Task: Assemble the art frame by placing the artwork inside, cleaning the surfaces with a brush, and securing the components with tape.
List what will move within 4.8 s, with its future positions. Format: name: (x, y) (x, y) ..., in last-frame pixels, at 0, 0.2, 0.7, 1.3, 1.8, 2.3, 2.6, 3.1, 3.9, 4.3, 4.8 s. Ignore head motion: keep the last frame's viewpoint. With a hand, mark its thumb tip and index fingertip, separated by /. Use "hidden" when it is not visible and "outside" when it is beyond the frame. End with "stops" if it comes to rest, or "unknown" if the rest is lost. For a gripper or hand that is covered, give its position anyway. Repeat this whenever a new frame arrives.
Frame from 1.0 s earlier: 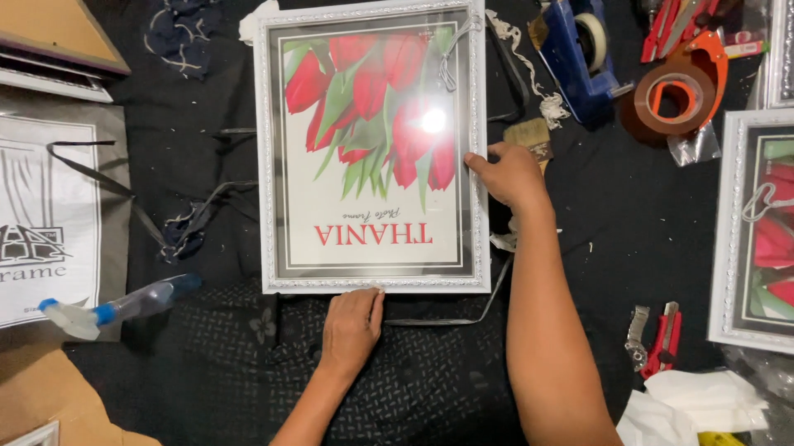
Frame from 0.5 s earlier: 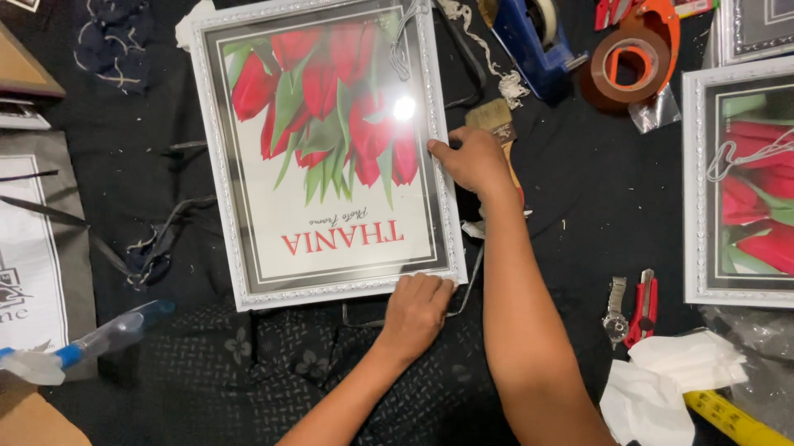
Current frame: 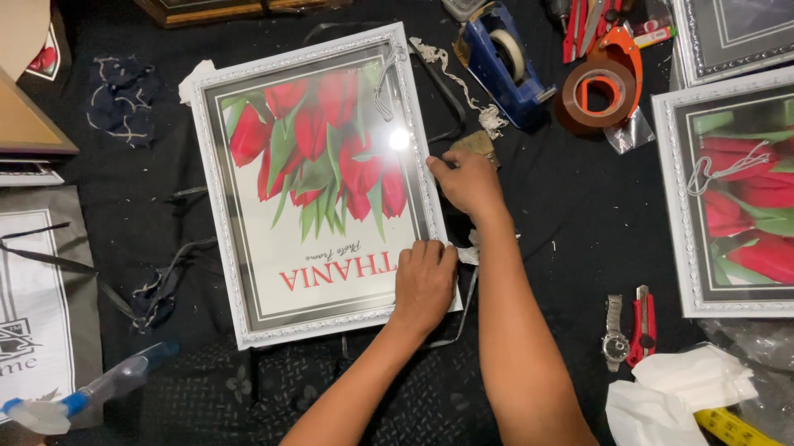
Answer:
white picture frame with red tulip print: (324, 187) (326, 186) (327, 188) (326, 189) (327, 188) (329, 192) (328, 203) (328, 196) stops
left hand: (449, 255)/(450, 253) (441, 229)/(440, 229) (435, 194)/(433, 196) (432, 179)/(431, 187) (421, 132)/(420, 136) (401, 44)/(402, 51) (393, 31)/(393, 34) (296, 52)/(300, 50) (270, 61)/(268, 65) (423, 63)/(397, 45) (305, 113)/(275, 108)

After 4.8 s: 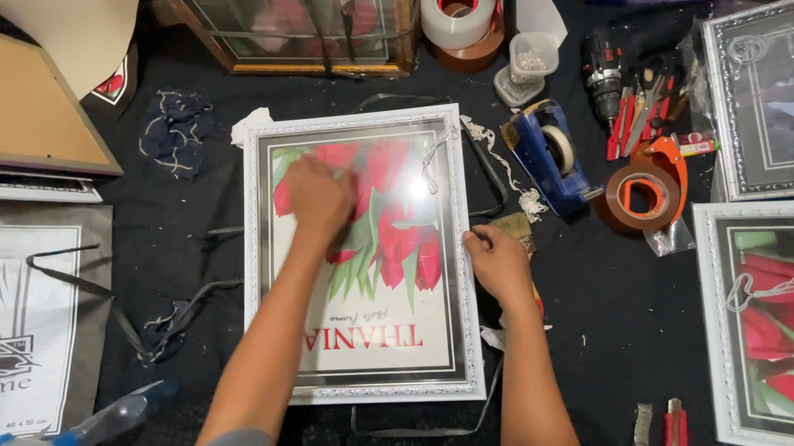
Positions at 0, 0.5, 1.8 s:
left hand: (351, 173)/(322, 164) (340, 193)/(297, 176) (484, 385)/(445, 328)

